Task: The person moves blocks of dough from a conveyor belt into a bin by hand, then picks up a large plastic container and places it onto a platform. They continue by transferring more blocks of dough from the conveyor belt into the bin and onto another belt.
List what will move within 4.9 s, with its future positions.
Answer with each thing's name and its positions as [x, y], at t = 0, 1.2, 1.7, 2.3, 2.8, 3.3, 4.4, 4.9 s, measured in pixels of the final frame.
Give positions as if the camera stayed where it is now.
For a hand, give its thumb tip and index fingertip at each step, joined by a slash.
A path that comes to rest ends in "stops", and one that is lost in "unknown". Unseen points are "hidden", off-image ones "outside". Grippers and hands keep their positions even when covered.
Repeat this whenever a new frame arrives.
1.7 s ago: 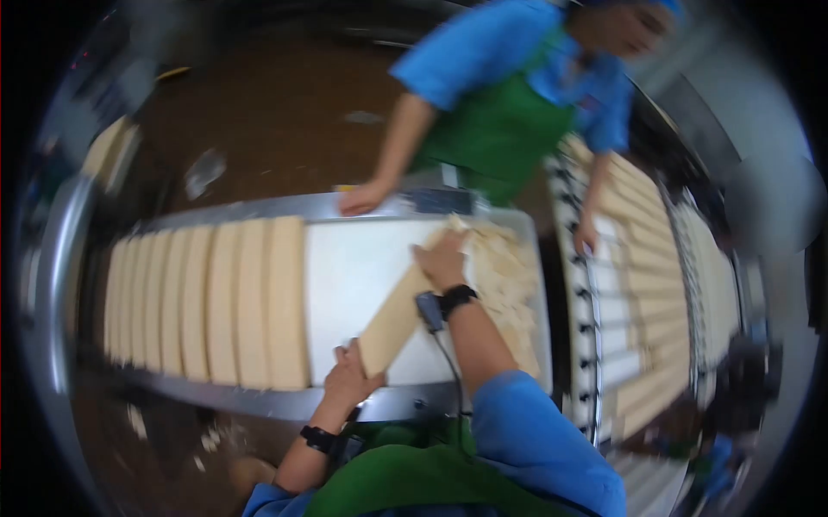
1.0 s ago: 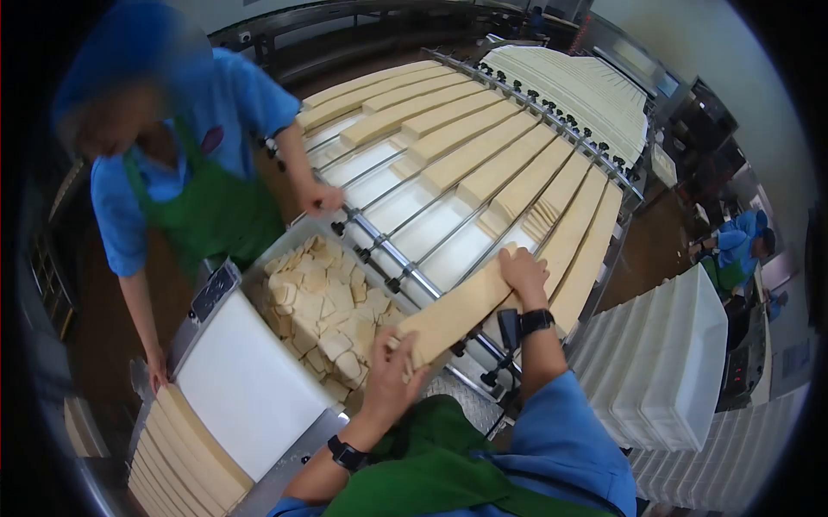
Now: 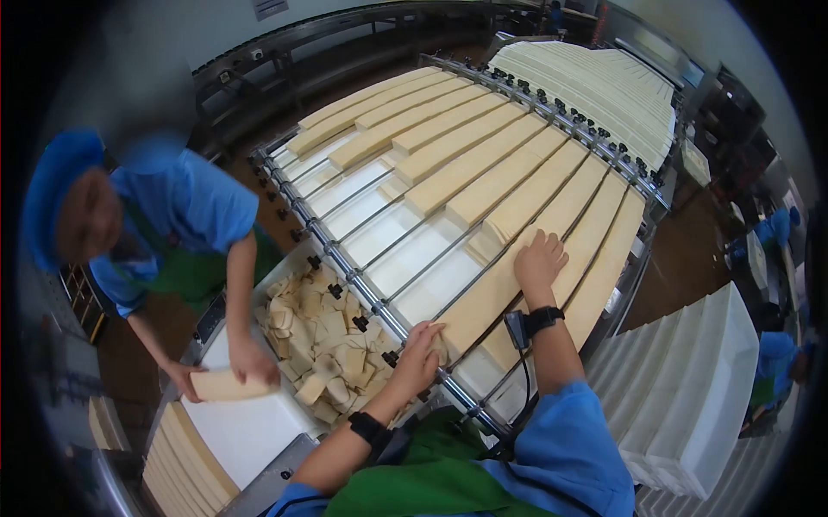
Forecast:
long pale dough block: [489, 292] hidden hidden hidden [534, 260] [534, 260] hidden hidden
long pale dough block: [197, 455] [197, 455] [197, 451] [231, 414] [337, 357] [415, 306] hidden hidden
left hand: [433, 351]/[442, 325] [236, 487]/[220, 493] [231, 484]/[214, 489] [249, 473]/[227, 459] [290, 418]/[251, 390] [359, 378]/[342, 346] unknown
right hand: [525, 246]/[542, 233] [230, 401]/[226, 395] [170, 427]/[163, 407] [209, 379]/[216, 351] [378, 297]/[420, 283] [467, 244]/[482, 243] unknown

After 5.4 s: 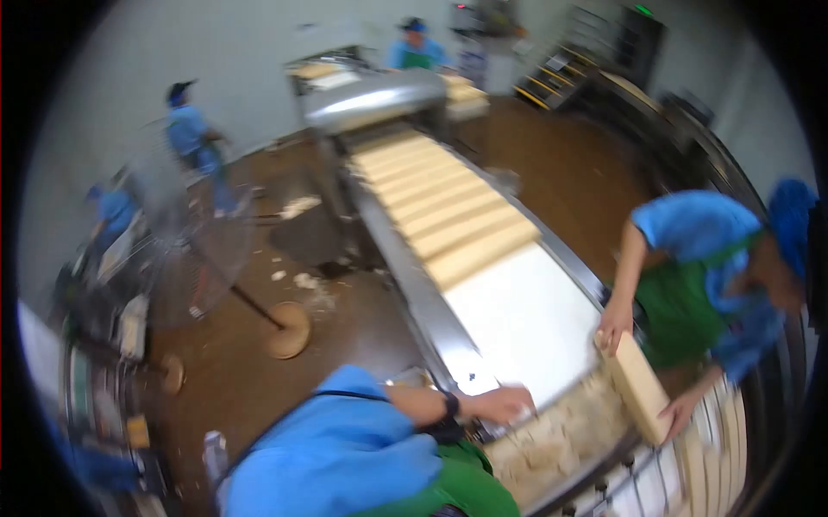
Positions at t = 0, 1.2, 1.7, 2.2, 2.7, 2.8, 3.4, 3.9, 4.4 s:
long pale dough block: [483, 253] [483, 253] [491, 263] [557, 347] [643, 482] [646, 495] outside [656, 509] hidden
long pale dough block: [468, 231] [468, 231] [468, 231] [468, 231] [468, 231] [468, 231] [468, 231] [468, 231] [490, 255]
left hand: [518, 400]/[532, 398] [452, 296]/[445, 260] [456, 297]/[450, 262] [501, 346]/[517, 316] [612, 453]/[645, 435] [619, 465]/[648, 453] [618, 457]/[636, 449] [468, 296]/[458, 269] [445, 287]/[440, 256]
right hand: outside/[607, 516] [549, 322]/[568, 317] [519, 229]/[538, 230] [594, 348]/[615, 371] [653, 512]/outside outside [624, 486]/[646, 483] [603, 413]/[624, 403] [520, 259]/[539, 253]

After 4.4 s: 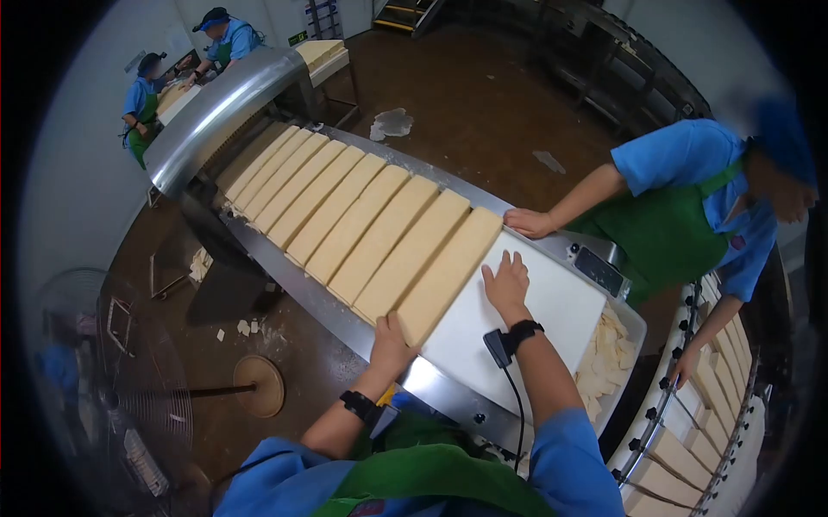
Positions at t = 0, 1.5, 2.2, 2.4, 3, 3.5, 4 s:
long pale dough block: [448, 277] [653, 417] [674, 422] [679, 430] hidden hidden hidden
long pale dough block: [384, 240] [384, 240] [384, 240] [384, 240] [384, 240] [384, 240] [407, 256]
left hand: [417, 349]/[394, 314] [646, 434]/[670, 410] [667, 414]/[680, 403] [653, 421]/[668, 412] [486, 370]/[493, 358] [385, 318]/[351, 288] [389, 320]/[362, 284]
right hand: [486, 270]/[505, 251] [693, 434]/[689, 446] [688, 423]/[697, 419] [674, 415]/[679, 405] [674, 403]/[685, 406] [553, 344]/[557, 329] [435, 212]/[454, 192]

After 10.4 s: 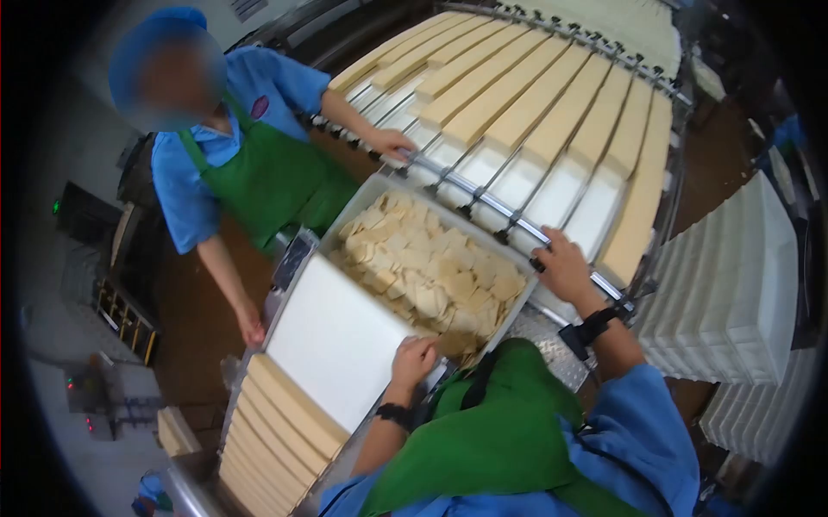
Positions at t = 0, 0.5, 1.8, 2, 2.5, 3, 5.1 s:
long pale dough block: [285, 420] [285, 420] [285, 420] [285, 420] [314, 393] [346, 343] hidden
left hand: [433, 347]/[436, 340] [435, 349]/[439, 343] [309, 444]/[302, 441] [327, 446]/[308, 457] [329, 439]/[306, 449] [338, 415]/[309, 409] unknown
right hand: [541, 274]/[538, 254] [539, 274]/[541, 254] [386, 371]/[378, 361] [343, 367]/[336, 357] [251, 388]/[243, 366] [298, 319]/[304, 285] unknown

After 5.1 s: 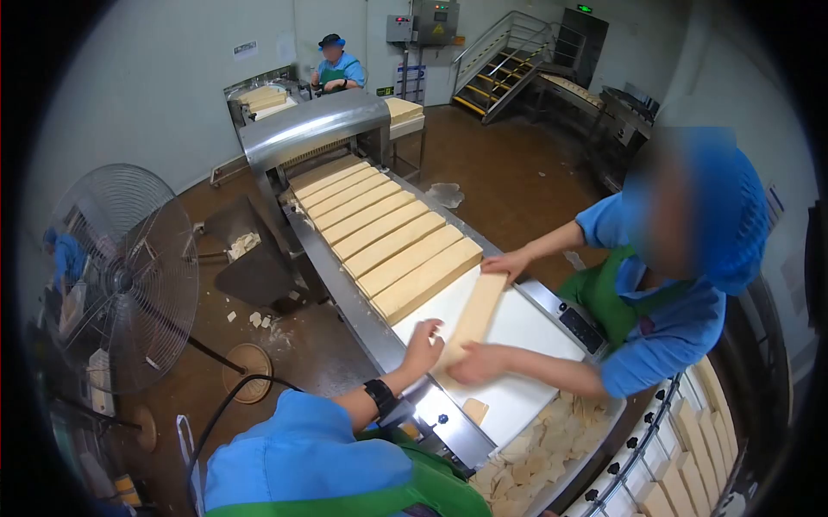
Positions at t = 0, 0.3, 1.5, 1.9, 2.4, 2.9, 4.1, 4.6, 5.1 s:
long pale dough block: [428, 279] [428, 279] [447, 290] [504, 359] outside outside outside hidden hidden

